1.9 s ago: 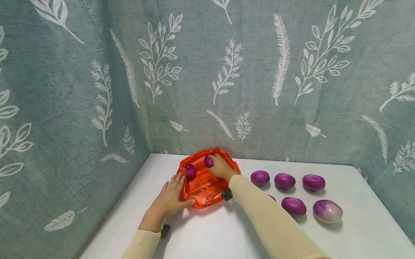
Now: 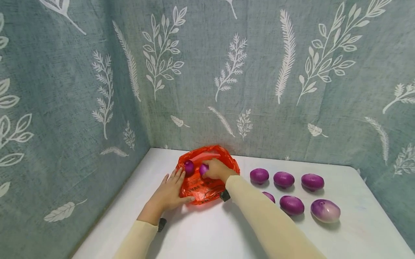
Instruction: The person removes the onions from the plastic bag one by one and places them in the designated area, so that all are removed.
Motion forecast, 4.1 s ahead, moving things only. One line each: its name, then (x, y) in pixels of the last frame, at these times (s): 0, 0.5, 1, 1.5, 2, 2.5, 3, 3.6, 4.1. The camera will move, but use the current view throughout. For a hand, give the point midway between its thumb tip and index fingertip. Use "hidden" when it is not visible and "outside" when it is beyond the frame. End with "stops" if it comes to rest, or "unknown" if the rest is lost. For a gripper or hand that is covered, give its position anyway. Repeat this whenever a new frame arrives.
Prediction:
purple onion: (204, 170) (208, 169) (212, 171) (214, 174) (218, 176) (224, 181) (228, 188) (236, 196) (239, 207)
right hand: (197, 168) (200, 166) (206, 169) (208, 172) (213, 173) (219, 178) (222, 184) (231, 193) (234, 203)

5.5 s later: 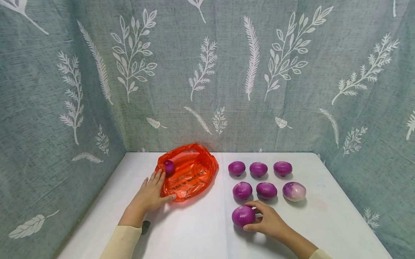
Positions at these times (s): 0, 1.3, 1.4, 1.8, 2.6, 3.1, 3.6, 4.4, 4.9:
purple onion: (244, 217) (248, 223) (248, 223) (249, 224) (245, 229) stops
right hand: (238, 214) (244, 221) (243, 221) (244, 221) (239, 212) (223, 199) (211, 188) (184, 177) (175, 174)

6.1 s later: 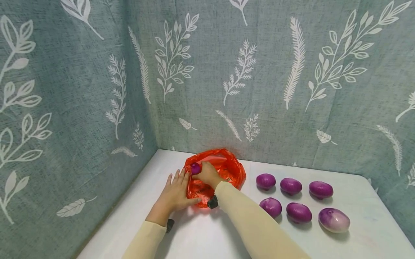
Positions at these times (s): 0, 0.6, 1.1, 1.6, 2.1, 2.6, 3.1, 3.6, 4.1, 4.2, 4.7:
purple onion: (196, 169) (194, 168) (191, 169) (189, 169) (188, 169) (192, 169) (199, 168) (205, 174) (210, 176) (211, 177) (217, 179)
right hand: (191, 169) (189, 170) (187, 170) (183, 170) (184, 169) (188, 167) (193, 167) (200, 173) (205, 173) (206, 173) (212, 176)

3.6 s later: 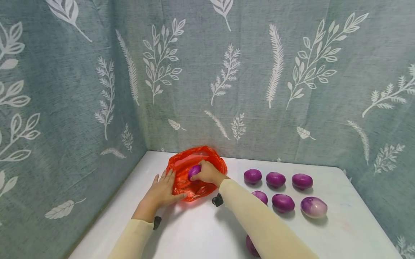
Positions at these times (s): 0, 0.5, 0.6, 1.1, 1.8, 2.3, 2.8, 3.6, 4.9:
purple onion: (195, 172) (200, 173) (200, 174) (206, 176) (216, 180) (225, 186) (236, 189) (251, 193) (276, 204)
right hand: (190, 171) (195, 171) (196, 171) (202, 173) (212, 178) (221, 183) (232, 186) (247, 189) (272, 199)

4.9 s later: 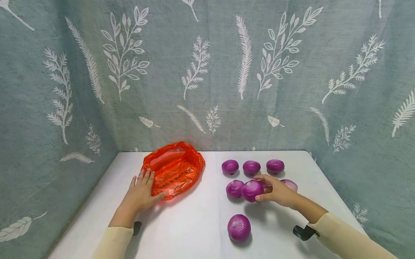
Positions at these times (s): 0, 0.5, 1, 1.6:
purple onion: (253, 191) (260, 198) (268, 208) (271, 218)
right hand: (249, 187) (256, 194) (264, 205) (267, 214)

